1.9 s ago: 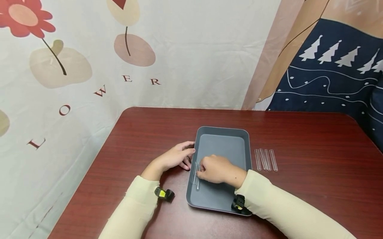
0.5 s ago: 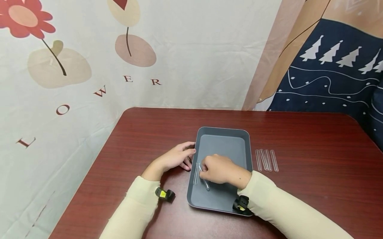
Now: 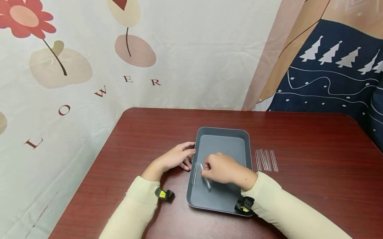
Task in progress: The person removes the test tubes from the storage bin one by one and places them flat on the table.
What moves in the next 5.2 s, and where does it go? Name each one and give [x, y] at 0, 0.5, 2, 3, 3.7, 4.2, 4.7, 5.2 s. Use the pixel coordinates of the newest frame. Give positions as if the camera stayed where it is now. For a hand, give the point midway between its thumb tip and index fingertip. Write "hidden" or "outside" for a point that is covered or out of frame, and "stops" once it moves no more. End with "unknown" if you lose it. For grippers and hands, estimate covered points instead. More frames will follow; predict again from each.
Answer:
clear glass test tube: [206, 177] [206, 172] [219, 162] [233, 158] [249, 157] [257, 157] [264, 158] [270, 157]
right hand: [202, 174] [202, 169] [215, 159] [229, 156] [244, 155] [252, 156] [260, 156] [266, 155]

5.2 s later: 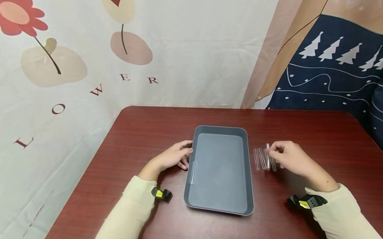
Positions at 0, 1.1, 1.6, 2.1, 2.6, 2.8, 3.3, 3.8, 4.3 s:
clear glass test tube: [268, 157] [275, 158] [277, 158] stops
right hand: [265, 155] [273, 156] [274, 158] [274, 159] [274, 159] [274, 159] [273, 159] [273, 158] [273, 156]

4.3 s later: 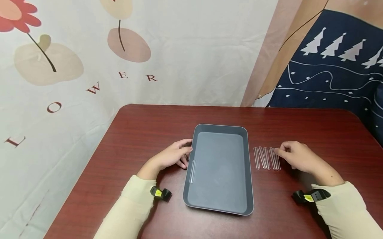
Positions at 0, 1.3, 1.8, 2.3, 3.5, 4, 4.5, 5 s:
right hand: [273, 155] [265, 152] [261, 153] [257, 155] [249, 159] [240, 161] [227, 163] [214, 166]

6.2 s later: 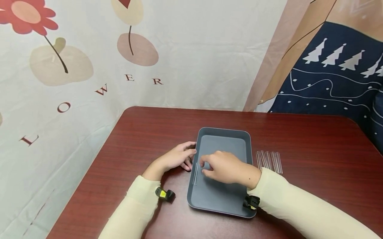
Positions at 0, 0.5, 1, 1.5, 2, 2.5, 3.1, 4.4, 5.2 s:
clear glass test tube: [196, 173] [196, 173] [196, 173] [196, 174] [200, 176] [201, 175] [204, 174] [205, 164] [213, 160]
right hand: [197, 171] [193, 170] [192, 170] [194, 171] [198, 173] [201, 175] [204, 174] [206, 167] [213, 164]

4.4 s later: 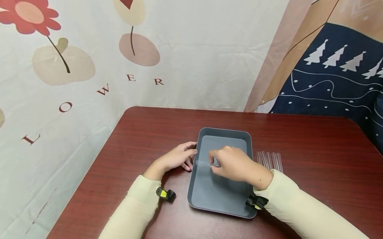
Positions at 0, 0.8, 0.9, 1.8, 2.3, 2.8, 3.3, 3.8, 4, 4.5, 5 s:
clear glass test tube: [206, 164] [214, 160] [215, 159] [220, 157] [226, 156] [232, 155] [238, 156] [247, 154] [250, 153] [255, 151] [259, 149]
right hand: [207, 167] [214, 164] [215, 163] [220, 162] [225, 161] [231, 161] [237, 162] [245, 160] [247, 159] [254, 156] [257, 154]

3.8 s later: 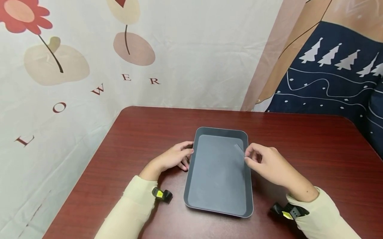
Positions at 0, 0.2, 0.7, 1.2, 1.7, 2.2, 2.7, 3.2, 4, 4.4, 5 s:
clear glass test tube: [242, 153] [246, 152] [251, 150] [255, 148] [257, 150] [266, 151] [274, 154] [279, 156] [281, 160] [281, 162] [282, 163]
right hand: [241, 159] [243, 159] [250, 155] [253, 153] [255, 155] [263, 156] [272, 158] [276, 161] [278, 165] [278, 168] [277, 167]

